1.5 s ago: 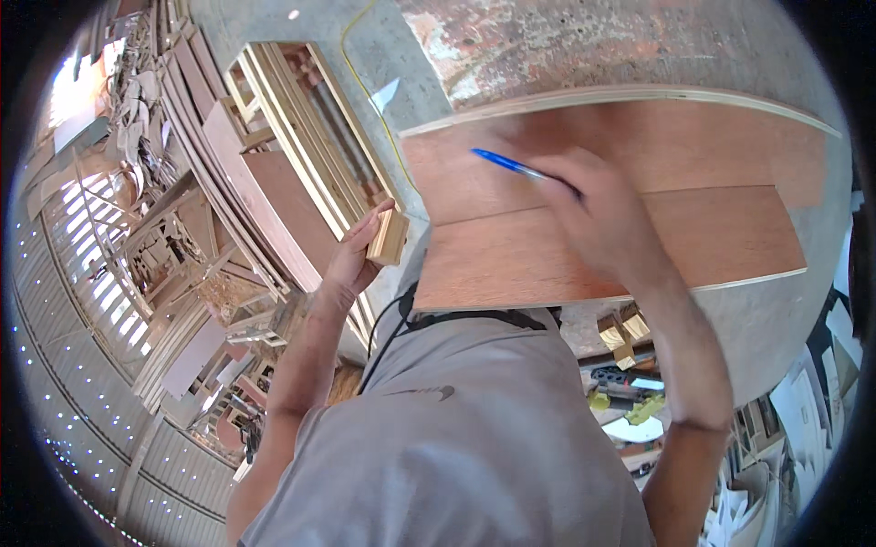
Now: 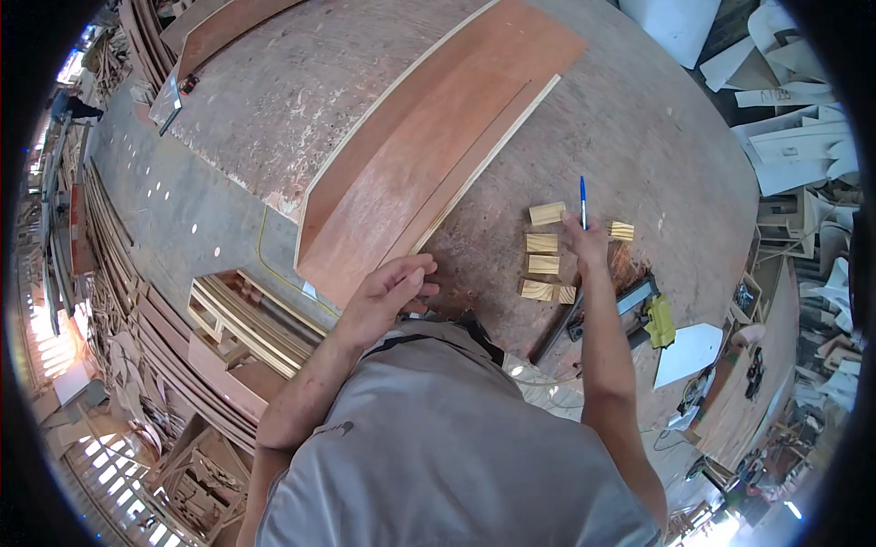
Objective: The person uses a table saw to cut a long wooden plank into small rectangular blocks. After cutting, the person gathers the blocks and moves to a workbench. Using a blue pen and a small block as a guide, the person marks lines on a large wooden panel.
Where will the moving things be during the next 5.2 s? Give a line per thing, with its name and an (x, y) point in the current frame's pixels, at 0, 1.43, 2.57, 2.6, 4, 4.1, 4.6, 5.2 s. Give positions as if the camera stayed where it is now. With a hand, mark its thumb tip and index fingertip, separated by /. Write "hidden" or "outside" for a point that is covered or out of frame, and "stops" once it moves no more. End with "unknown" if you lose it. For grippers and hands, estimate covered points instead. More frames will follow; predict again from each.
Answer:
blue pen: (583, 202) (508, 283) (357, 233) (357, 234) (366, 245) (366, 245) (369, 241) (371, 237)
small wooden block: (542, 243) (460, 268) (302, 320) (303, 320) (352, 341) stops
left hand: (419, 273)/(431, 260) (439, 291)/(442, 259) (284, 320)/(300, 296) (285, 319)/(302, 296) (335, 328)/(349, 324) stops
right hand: (565, 211)/(569, 217) (469, 305)/(499, 292) (352, 276)/(381, 268) (352, 277)/(381, 269) (351, 284)/(372, 279) (351, 284)/(371, 279) (358, 283)/(384, 269) (356, 280)/(381, 273)

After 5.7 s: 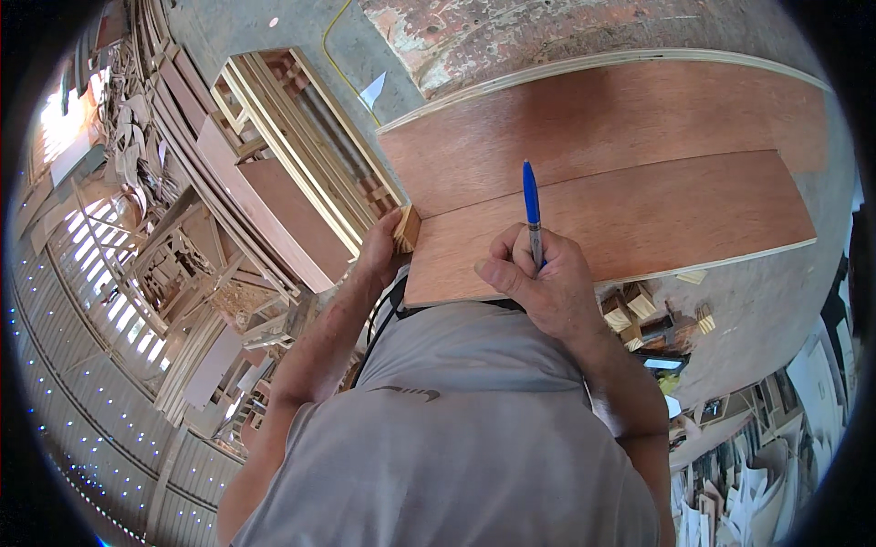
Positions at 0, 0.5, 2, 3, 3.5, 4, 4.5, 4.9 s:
blue pen: (532, 213) (488, 193) (489, 171) (486, 172) (486, 171) (487, 171) (486, 171) (477, 172)
right hand: (481, 269)/(507, 272) (517, 212)/(532, 242) (517, 188)/(523, 200) (512, 188)/(525, 203) (512, 188)/(528, 207) (513, 188)/(528, 204) (513, 186)/(527, 204) (509, 192)/(520, 202)

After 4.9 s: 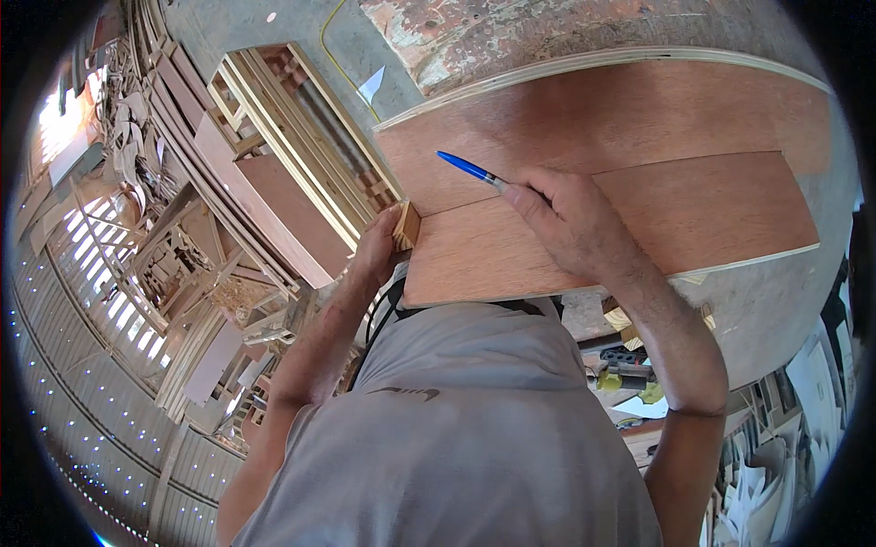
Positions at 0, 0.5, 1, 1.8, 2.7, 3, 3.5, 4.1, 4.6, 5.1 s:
blue pen: (476, 171) (445, 199) (430, 211) (425, 203) (421, 210) (420, 212) (428, 209) (434, 189) (440, 168) (619, 300)
small wooden block: (407, 226) (407, 226) (409, 227) (408, 226) (408, 227) (408, 226) (409, 227) (408, 229) (407, 227) (409, 276)
left hand: (396, 208)/(413, 208) (396, 209)/(413, 208) (396, 209)/(414, 208) (397, 209)/(414, 209) (396, 210)/(414, 211) (396, 208)/(415, 210) (396, 209)/(415, 208) (397, 209)/(415, 211) (394, 208)/(414, 212) (398, 226)/(467, 217)
right hand: (509, 192)/(520, 201) (472, 184)/(474, 182) (445, 190)/(449, 188) (430, 181)/(435, 179) (421, 192)/(422, 186) (422, 191)/(423, 185) (429, 183)/(434, 179) (422, 199)/(423, 192) (473, 167)/(483, 162) (582, 311)/(581, 299)

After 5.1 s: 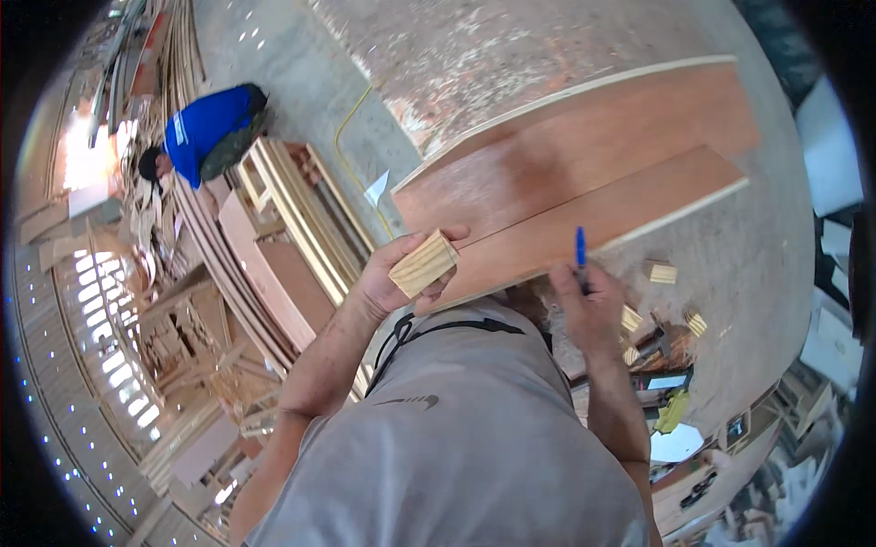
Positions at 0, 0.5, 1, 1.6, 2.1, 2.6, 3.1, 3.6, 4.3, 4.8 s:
blue pen: (582, 258) (624, 303) (686, 293) (714, 318) (716, 313) (604, 305) (566, 201) (534, 201) (529, 199) (519, 188)
small wooden block: (423, 264) (566, 319) (662, 296) (660, 288) stops
small wooden block: (695, 324) (695, 324) (695, 324) (695, 324) (706, 310) (495, 306) (393, 255) (414, 276) stops
left hand: (414, 230)/(462, 231) (579, 283)/(598, 294) (556, 295)/(554, 287) (529, 287)/(531, 277) (482, 285)/(492, 267) (484, 294)/(515, 264) (376, 256)/(404, 244) (404, 266)/(421, 267) stops
right hand: (554, 270)/(555, 272) (586, 323)/(587, 319) (668, 296)/(666, 295) (698, 302)/(691, 313) (688, 306)/(703, 308) (529, 317)/(576, 316) (571, 229)/(556, 218) (544, 230)/(542, 201) (545, 226)/(537, 199) (538, 212)/(529, 189)

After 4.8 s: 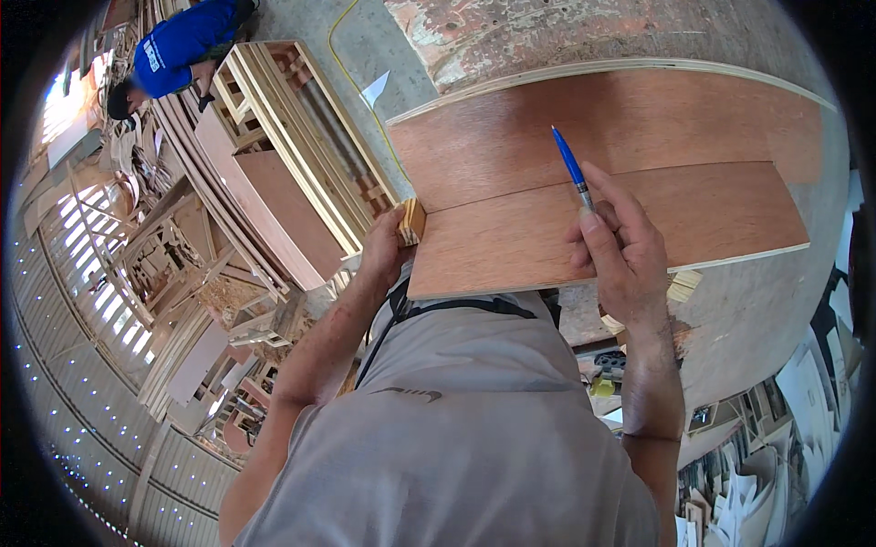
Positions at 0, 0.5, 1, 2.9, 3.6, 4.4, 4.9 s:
blue pen: (574, 170) (576, 176) (538, 177) (429, 194) (424, 187) (431, 206) (413, 169)
right hand: (592, 216)/(585, 171) (595, 221)/(589, 176) (568, 217)/(555, 181) (445, 175)/(450, 174) (444, 175)/(448, 174) (440, 185)/(444, 183) (435, 156)/(438, 153)

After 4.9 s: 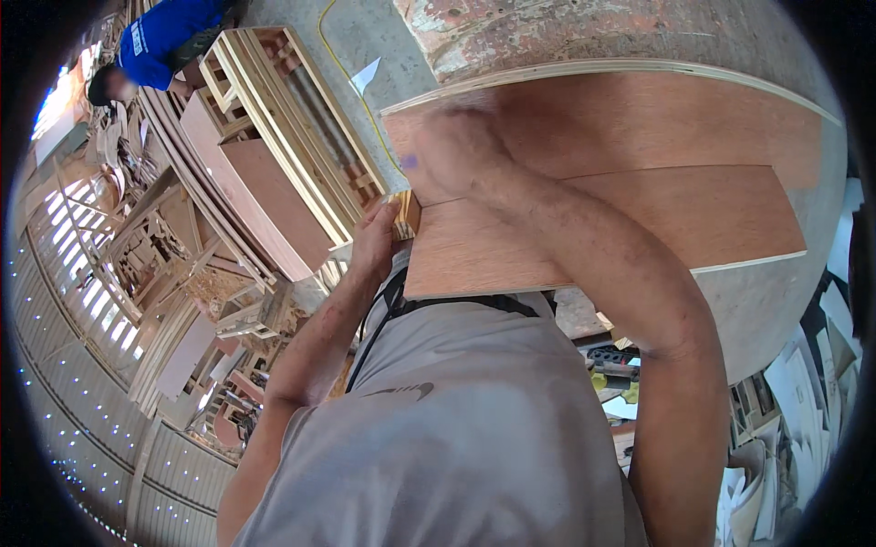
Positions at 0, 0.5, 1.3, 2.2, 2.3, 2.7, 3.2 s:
blue pen: (409, 161) (643, 232) (708, 300) (641, 331) (629, 317) (642, 302) (641, 339)
small wooden block: (405, 215) (416, 231) (699, 300) (702, 285) stops
small wooden block: hidden hidden (622, 338) (634, 319) (637, 318) (641, 310) (617, 361)
left hand: (395, 203)/(407, 203) (393, 198)/(448, 188) (621, 299)/(614, 271) (573, 331)/(582, 296) (574, 334)/(585, 303) (529, 309)/(544, 280) (569, 348)/(592, 294)
right hand: (433, 149)/(436, 145) (598, 254)/(600, 235) (684, 288)/(698, 294) (611, 329)/(627, 326) (612, 323)/(635, 320) (625, 305)/(640, 302) (605, 347)/(643, 328)

